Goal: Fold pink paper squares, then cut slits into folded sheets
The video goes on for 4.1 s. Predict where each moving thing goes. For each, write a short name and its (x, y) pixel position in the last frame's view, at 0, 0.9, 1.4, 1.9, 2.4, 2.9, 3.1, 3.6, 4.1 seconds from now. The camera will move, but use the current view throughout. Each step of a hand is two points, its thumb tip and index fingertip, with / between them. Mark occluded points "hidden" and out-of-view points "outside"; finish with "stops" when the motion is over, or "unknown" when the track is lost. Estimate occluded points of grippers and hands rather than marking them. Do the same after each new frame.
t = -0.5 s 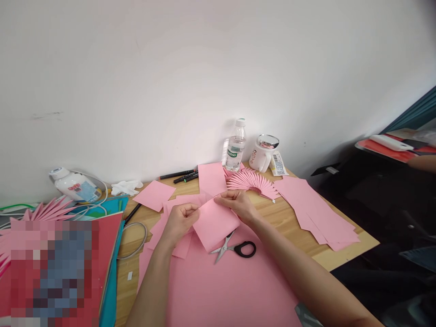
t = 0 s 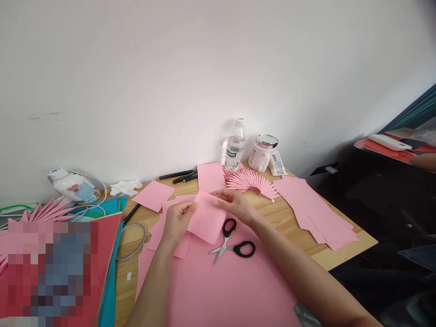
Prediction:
pink paper sheet: (206, 218) (196, 201) (199, 201) (212, 207) (226, 257) (223, 253) (218, 248) (215, 237) (220, 230)
left hand: (199, 205)/(198, 213) (183, 197)/(185, 202) (186, 198)/(188, 202) (193, 207)/(202, 212) (215, 228)/(205, 241) (212, 225)/(199, 229) (206, 223)/(196, 228) (201, 216)/(190, 222) (199, 214)/(194, 223)
right hand: (214, 204)/(209, 199) (212, 203)/(215, 202) (215, 199)/(217, 201) (221, 192)/(221, 196) (216, 233)/(220, 234) (214, 227)/(220, 228) (216, 223)/(221, 224) (223, 209)/(228, 209) (216, 206)/(225, 208)

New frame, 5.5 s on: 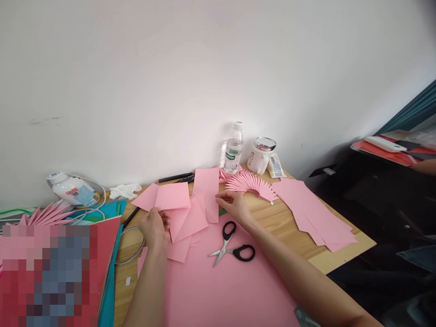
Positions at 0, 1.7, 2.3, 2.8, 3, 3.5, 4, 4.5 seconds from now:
pink paper sheet: (206, 190) (202, 215) stops
left hand: (161, 209)/(160, 211) (195, 204)/(193, 208) (194, 203)/(192, 204) (193, 202)/(191, 210) (193, 202)/(190, 210) (193, 202)/(187, 214) (193, 202)/(185, 215) (193, 202)/(190, 208)
right hand: (218, 199)/(215, 198) (211, 206)/(213, 190) (212, 204)/(212, 195) (211, 203)/(210, 196) (211, 203)/(211, 196) (212, 203)/(213, 196) (213, 202)/(213, 198) (214, 199)/(211, 195)

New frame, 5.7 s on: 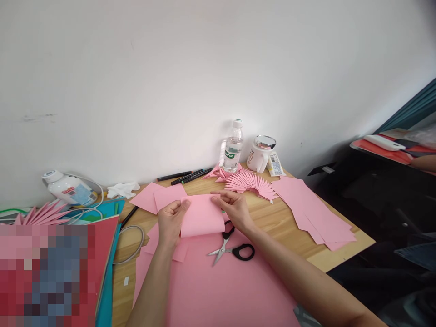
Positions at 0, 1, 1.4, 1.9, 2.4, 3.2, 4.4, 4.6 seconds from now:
pink paper sheet: (202, 215) (212, 234) (212, 234) (212, 234) (211, 230) (202, 202) stops
left hand: (191, 202)/(188, 211) (205, 218)/(194, 230) (206, 218)/(190, 229) (206, 218)/(191, 230) (204, 216)/(196, 229) (190, 202)/(189, 199) stops
right hand: (213, 199)/(211, 195) (209, 209)/(212, 208) (209, 208)/(213, 210) (209, 207)/(211, 210) (210, 208)/(211, 206) (213, 201)/(218, 201) (216, 199)/(214, 194) (216, 199)/(216, 195)

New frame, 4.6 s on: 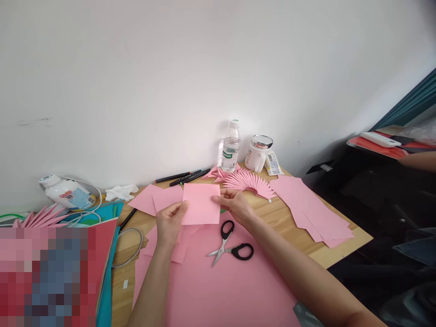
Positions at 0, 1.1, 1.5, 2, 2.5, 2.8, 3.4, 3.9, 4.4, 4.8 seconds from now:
pink paper sheet: (202, 203) (203, 208) (195, 202) (191, 199) (189, 199) (187, 198) (184, 198) (188, 195) (177, 207) (177, 208)
curved pink origami fan: (247, 182) (247, 182) (247, 182) (247, 182) (247, 182) (247, 182) (247, 182) (247, 182) (241, 184) (243, 190)
left hand: (188, 204)/(188, 202) (190, 205)/(190, 203) (183, 202)/(182, 200) (178, 200)/(176, 198) (177, 200)/(175, 198) (176, 199)/(174, 197) (173, 199)/(171, 198) (180, 200)/(178, 194) (166, 205)/(161, 197) (166, 205)/(166, 195)
right hand: (214, 199)/(214, 196) (220, 188)/(223, 199) (212, 196)/(214, 203) (207, 201)/(214, 209) (205, 206)/(213, 217) (206, 204)/(215, 218) (203, 209)/(208, 213) (206, 201)/(209, 212) (231, 189)/(230, 177) (239, 197)/(238, 186)

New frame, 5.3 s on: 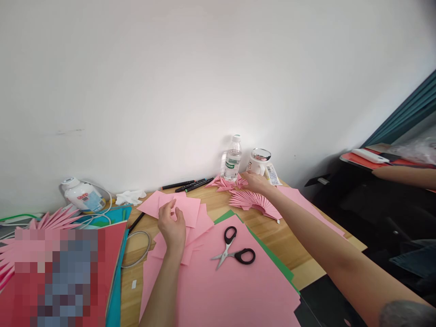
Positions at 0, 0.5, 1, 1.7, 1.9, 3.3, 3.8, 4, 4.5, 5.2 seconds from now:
curved pink origami fan: (254, 200) (254, 200) (254, 200) (254, 200) (254, 200) (254, 200) (245, 201) (243, 201) (248, 189) (248, 189)
bunch of small folded pink paper pieces: (225, 183) (223, 184) (223, 184) (216, 188) (212, 190) (204, 202) stops
left hand: (176, 209)/(177, 200) (178, 210)/(180, 201) (178, 209)/(181, 201) (179, 210)/(183, 203) (192, 210)/(193, 202) (195, 215)/(200, 214) stops
right hand: (242, 186)/(242, 177) (238, 186)/(240, 181) (239, 184)/(238, 184) (220, 184)/(220, 180) (217, 188)/(218, 184) unknown

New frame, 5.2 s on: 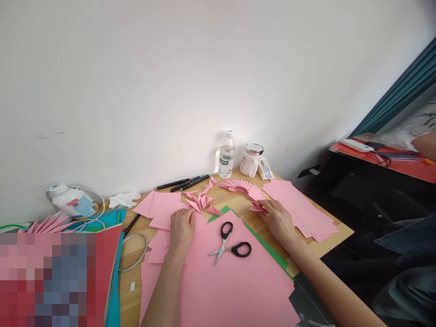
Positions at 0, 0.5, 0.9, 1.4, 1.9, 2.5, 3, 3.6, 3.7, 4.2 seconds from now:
short stack of nested pink origami pieces: (258, 208) (254, 211) (256, 207) (257, 207) (256, 211) (253, 204) (255, 201) (252, 201) (253, 199) (254, 196)
left hand: (191, 214)/(197, 213) (191, 215)/(196, 214) (191, 215)/(197, 213) (191, 214)/(197, 214) (191, 214)/(196, 212) (191, 214)/(196, 212) (190, 213)/(195, 210) (237, 200)/(243, 187) (244, 199)/(248, 187) (245, 194)/(247, 186)
right hand: (261, 211)/(257, 205) (255, 214)/(256, 207) (253, 211)/(258, 205) (258, 210)/(257, 202) (255, 217)/(252, 204) (251, 208)/(253, 204) (251, 205)/(254, 201) (250, 203)/(256, 202) stops

